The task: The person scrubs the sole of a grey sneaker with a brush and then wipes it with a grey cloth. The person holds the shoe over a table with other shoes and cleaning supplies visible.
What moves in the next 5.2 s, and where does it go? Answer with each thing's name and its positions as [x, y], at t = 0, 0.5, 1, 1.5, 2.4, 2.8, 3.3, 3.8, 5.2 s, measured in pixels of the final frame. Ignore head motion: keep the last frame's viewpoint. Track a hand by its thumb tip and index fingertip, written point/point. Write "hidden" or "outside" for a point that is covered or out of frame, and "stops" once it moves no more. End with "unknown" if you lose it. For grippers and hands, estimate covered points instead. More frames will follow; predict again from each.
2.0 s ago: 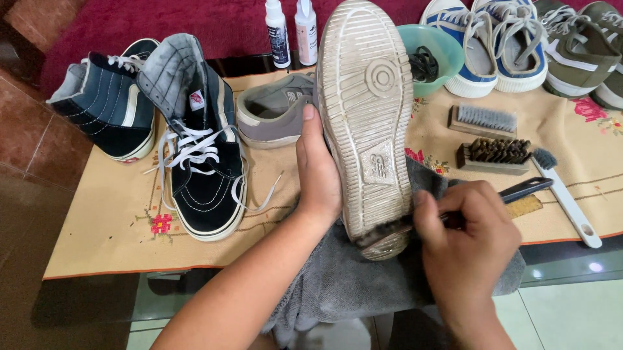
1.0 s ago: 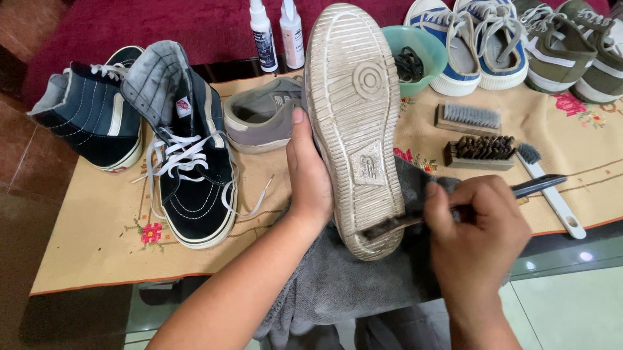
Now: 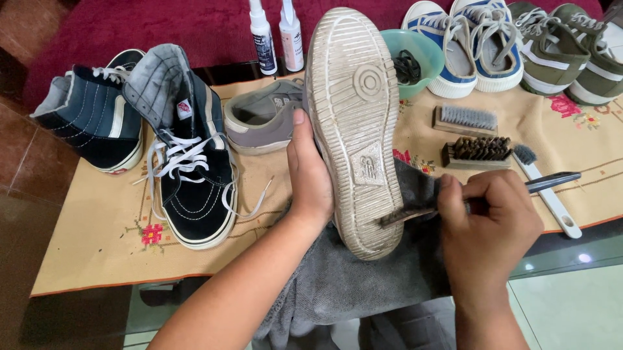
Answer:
grey sneaker with off-white ribbed sole: [356, 132] [357, 132] [354, 134] [356, 133] [346, 132] [336, 129] [339, 129] [350, 135] [336, 122]
long black-handled brush: [479, 199] [489, 198] [491, 197] [475, 197] [521, 178] [497, 139] [490, 139] stops
grey cloth: [378, 270] [378, 270] [378, 270] [378, 270] [378, 270] [378, 270] [376, 276] [425, 243] [376, 244]
left hand: [296, 114]/[335, 102] [299, 112]/[339, 104] [298, 114]/[335, 104] [298, 114]/[336, 105] [289, 114]/[329, 94] [278, 109]/[328, 93] [279, 92]/[321, 75] [292, 85]/[330, 73] [278, 90]/[300, 126]
right hand: [453, 174]/[463, 206] [463, 174]/[473, 204] [469, 173]/[477, 203] [453, 174]/[464, 204] [502, 153]/[508, 169] [484, 151]/[479, 122] [383, 225]/[383, 165] [489, 145]/[465, 139] [311, 299]/[322, 292]

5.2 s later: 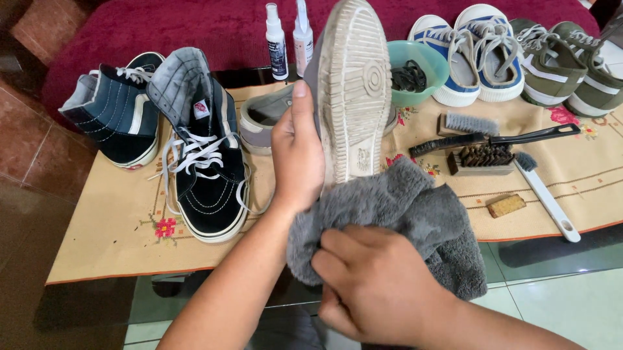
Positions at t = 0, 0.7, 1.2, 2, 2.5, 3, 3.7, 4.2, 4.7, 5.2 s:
grey sneaker with off-white ribbed sole: [350, 122] [346, 91] [344, 112] [375, 130] [392, 152] [371, 153] [319, 106] [263, 83] [254, 86] [268, 94]
grey cloth: [399, 219] [389, 152] [397, 186] [386, 183] [492, 112] [435, 102] [381, 225] [415, 214] [367, 242] [372, 248]
left hand: [299, 90]/[317, 125] [314, 97]/[326, 134] [296, 95]/[333, 113] [344, 99]/[373, 106] [348, 100]/[384, 104] [334, 97]/[373, 117] [254, 74]/[298, 62] [233, 65]/[286, 47] [249, 77]/[294, 64] [254, 76]/[298, 66]
right hand: [324, 287]/[335, 280] [346, 189]/[345, 193] [350, 249]/[360, 233] [375, 195]/[378, 192] [548, 51]/[580, 13] [426, 116]/[427, 92] [406, 248]/[390, 227] [444, 150]/[448, 117] [396, 210]/[396, 158] [384, 217]/[373, 223]

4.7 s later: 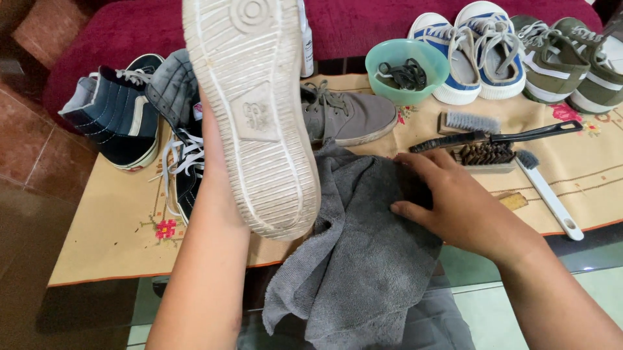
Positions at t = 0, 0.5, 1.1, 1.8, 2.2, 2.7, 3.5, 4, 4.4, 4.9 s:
grey sneaker with off-white ribbed sole: [250, 87] [265, 94] [291, 100] [357, 140] [362, 142] [367, 143] [375, 146] stops
long black-handled brush: [496, 137] [496, 137] [496, 137] [496, 137] [496, 137] [496, 137] [496, 137] [496, 137] [496, 137] [485, 126]
grey cloth: [365, 243] [369, 249] [365, 253] [399, 249] stops
left hand: [245, 79]/[291, 64] [250, 77]/[295, 67] [255, 77]/[309, 70] [320, 90]/[352, 93] [322, 89]/[353, 92] [322, 89]/[351, 90] [323, 102]/[372, 104] [325, 102]/[372, 99] [326, 103]/[373, 103] [336, 106]/[373, 105]
right hand: [395, 210]/[395, 157] [382, 217]/[371, 223] [338, 224]/[344, 211] [358, 236]/[338, 188] [359, 234]/[339, 196] [359, 234]/[338, 198] [401, 237]/[357, 216] [401, 236]/[356, 213] [392, 236]/[355, 215] [465, 148]/[446, 128]

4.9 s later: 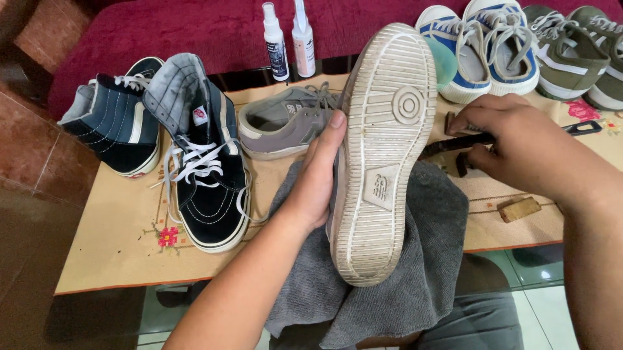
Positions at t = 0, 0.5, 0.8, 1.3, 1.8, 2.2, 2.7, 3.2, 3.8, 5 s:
grey sneaker with off-white ribbed sole: [382, 154] [377, 153] [367, 151] stops
long black-handled brush: [496, 139] [490, 139] [460, 141] stops
wooden block brush with dark bristles: [467, 163] [467, 163] [476, 162] [407, 45] hidden hidden hidden [422, 22] [414, 50] [433, 16]
left hand: [338, 115]/[377, 110] [340, 119]/[375, 116] [329, 113]/[364, 105] [326, 112]/[363, 105] [321, 110]/[356, 100] stops
right hand: [475, 152]/[454, 130] [471, 151]/[469, 142] [485, 185]/[480, 169] [429, 38]/[411, 38] [396, 60]/[381, 53] [401, 80]/[403, 96] [414, 81]/[406, 75] [423, 38]/[426, 11] [407, 64]/[405, 40] [435, 11]/outside

